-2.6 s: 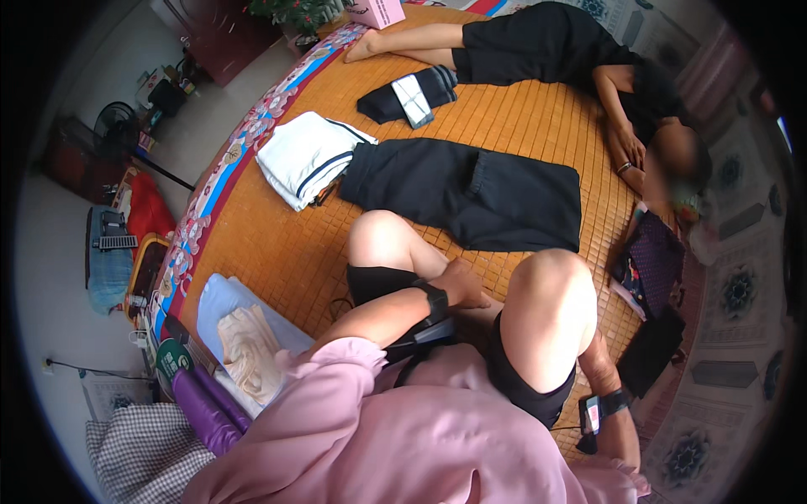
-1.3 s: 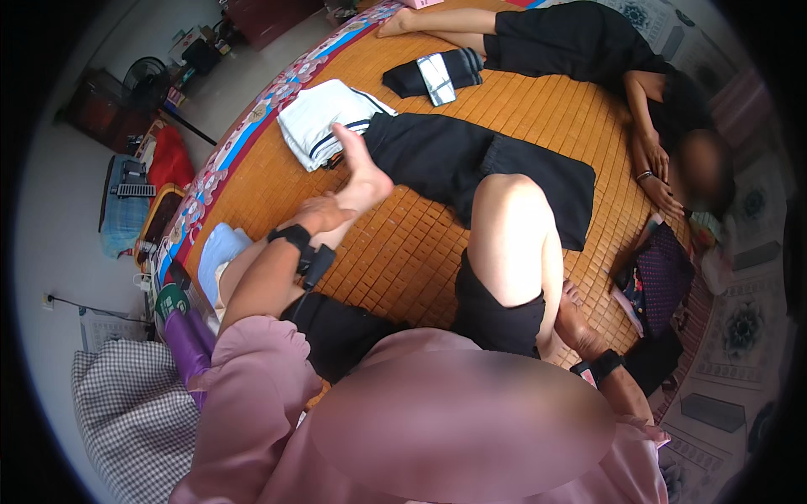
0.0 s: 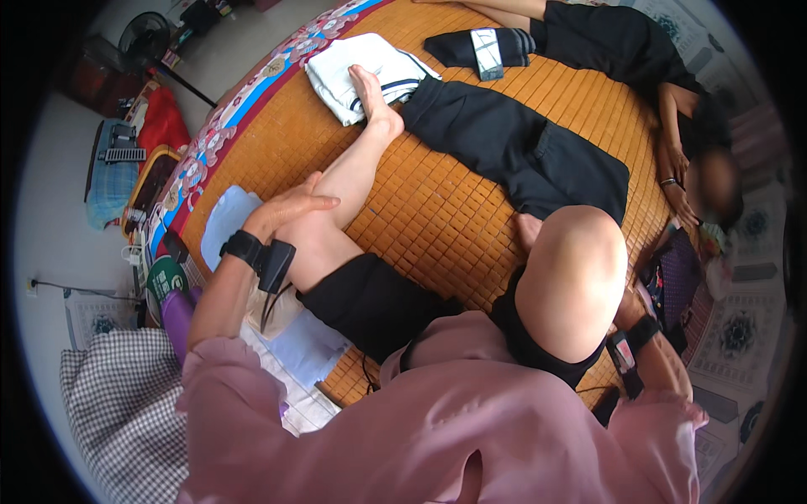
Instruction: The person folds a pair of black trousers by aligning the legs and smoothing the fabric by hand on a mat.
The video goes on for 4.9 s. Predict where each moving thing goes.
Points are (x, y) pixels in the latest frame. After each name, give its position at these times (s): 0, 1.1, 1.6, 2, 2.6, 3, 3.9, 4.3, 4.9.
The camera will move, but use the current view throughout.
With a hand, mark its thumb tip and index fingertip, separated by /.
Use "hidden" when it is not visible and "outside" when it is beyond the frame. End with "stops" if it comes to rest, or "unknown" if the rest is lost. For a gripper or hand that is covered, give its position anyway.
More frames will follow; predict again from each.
black trousers: (517, 149) (517, 149) (517, 149) (530, 137) (531, 172) (510, 250) stops
left hand: (336, 200)/(317, 175) (361, 220)/(312, 204) (333, 213)/(302, 215) (362, 158)/(348, 148) (459, 133)/(453, 134) (247, 286)/(251, 280) (174, 461)/(175, 452) (172, 453)/(173, 442) (167, 489)/(167, 470)
right hand: (578, 261)/(560, 248) (603, 225)/(611, 197) (584, 210)/(588, 179) (574, 185)/(574, 167) (587, 238)/(582, 231) (518, 210)/(508, 208) (363, 411)/(328, 408) (347, 418)/(348, 410) (443, 474)/(417, 482)

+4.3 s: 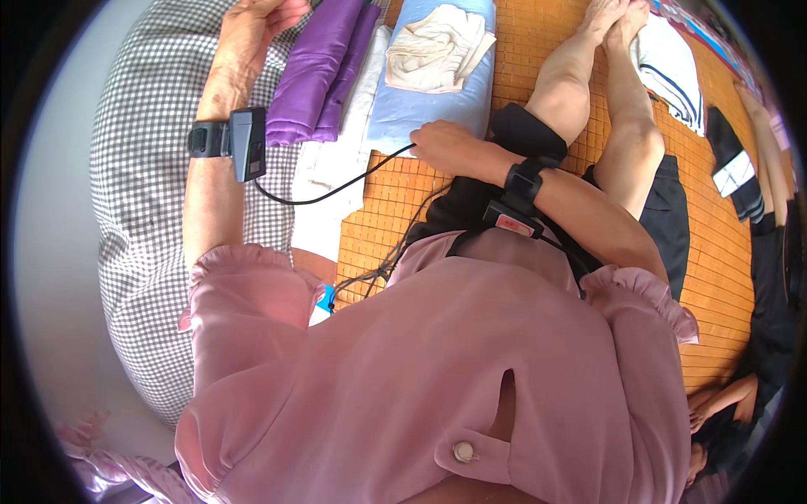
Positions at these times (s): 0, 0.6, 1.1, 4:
left hand: outside outside (737, 168)/(735, 173) unknown
right hand: (423, 154)/(427, 153) (465, 268)/(436, 245) (701, 289)/(700, 280) unknown

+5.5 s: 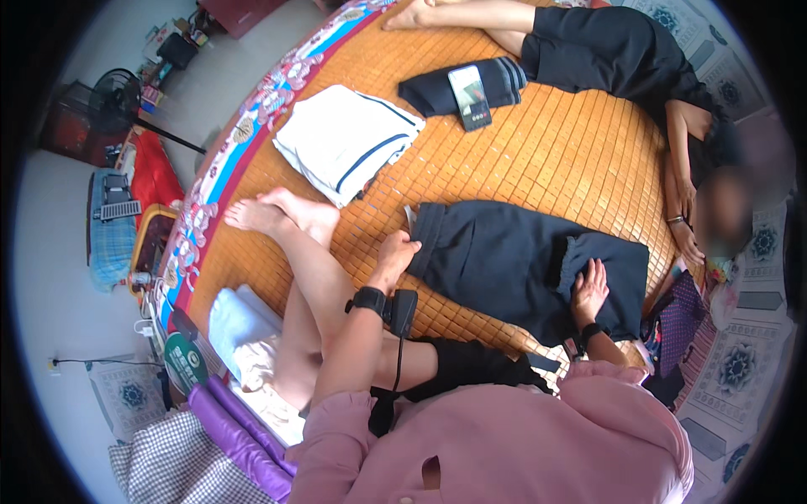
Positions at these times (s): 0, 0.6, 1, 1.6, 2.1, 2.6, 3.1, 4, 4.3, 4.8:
left hand: (418, 244)/(411, 242) (351, 224)/(351, 218) (375, 239)/(379, 236) (338, 294)/(348, 278) (302, 240)/(304, 228) (335, 319)/(320, 295) (333, 284)/(330, 265) (339, 266)/(329, 248) (348, 308)/(338, 284) (342, 234)/(342, 228)
right hand: (581, 276)/(594, 261) (596, 268)/(608, 253) (597, 265)/(608, 249) (574, 290)/(585, 276) (577, 271)/(587, 254) (578, 297)/(589, 286) (578, 278)/(589, 267) (571, 290)/(583, 278) (574, 286)/(586, 272) (581, 268)/(595, 255)

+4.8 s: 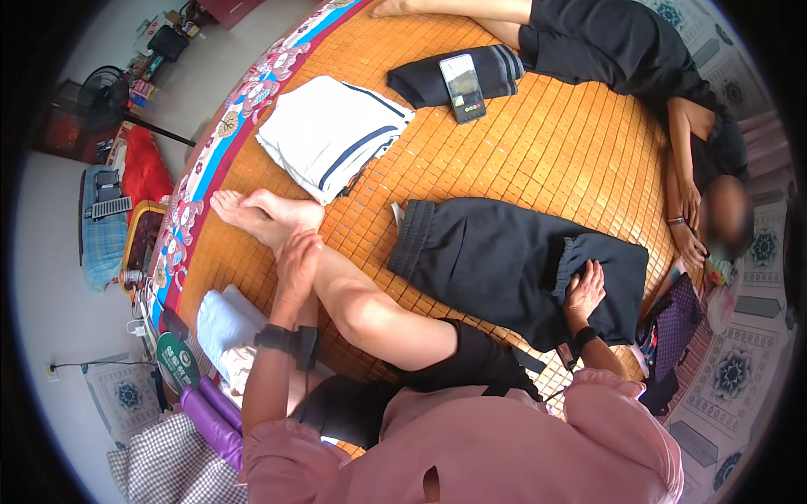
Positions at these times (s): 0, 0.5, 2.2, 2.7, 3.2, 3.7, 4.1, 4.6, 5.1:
black trousers: (523, 265) (523, 265) (523, 265) (523, 265) (521, 260) (495, 244) (505, 261) (519, 277) (551, 279)
left hand: (315, 247)/(317, 240) (290, 232)/(292, 230) (337, 248)/(334, 256) (337, 273)/(336, 266) (328, 327)/(330, 309) (343, 289)/(352, 286) (370, 304)/(376, 302) (373, 321)/(381, 316) (384, 320)/(391, 312)
right hand: (574, 275)/(589, 261) (572, 277)/(585, 263) (548, 272)/(571, 248) (547, 273)/(566, 243) (497, 332)/(492, 307) (454, 296)/(447, 281) (533, 292)/(549, 265) (575, 278)/(580, 270) (686, 331)/(702, 317)

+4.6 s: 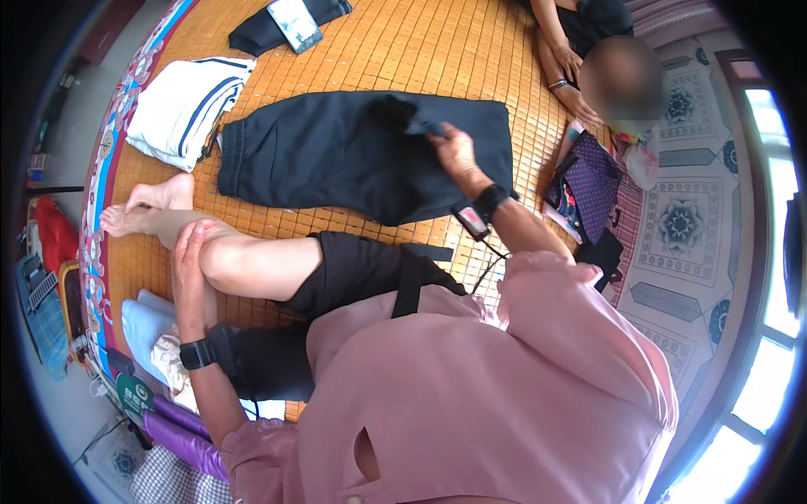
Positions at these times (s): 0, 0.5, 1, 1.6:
black trousers: (363, 154) (410, 150) (424, 144) (434, 147)
left hand: (195, 228)/(209, 225) (199, 219)/(213, 216) (213, 195)/(227, 197) (216, 211)/(230, 210)
right hand: (430, 136)/(434, 128) (604, 176)/(617, 157) (607, 169)/(607, 177) (583, 192)/(579, 195)

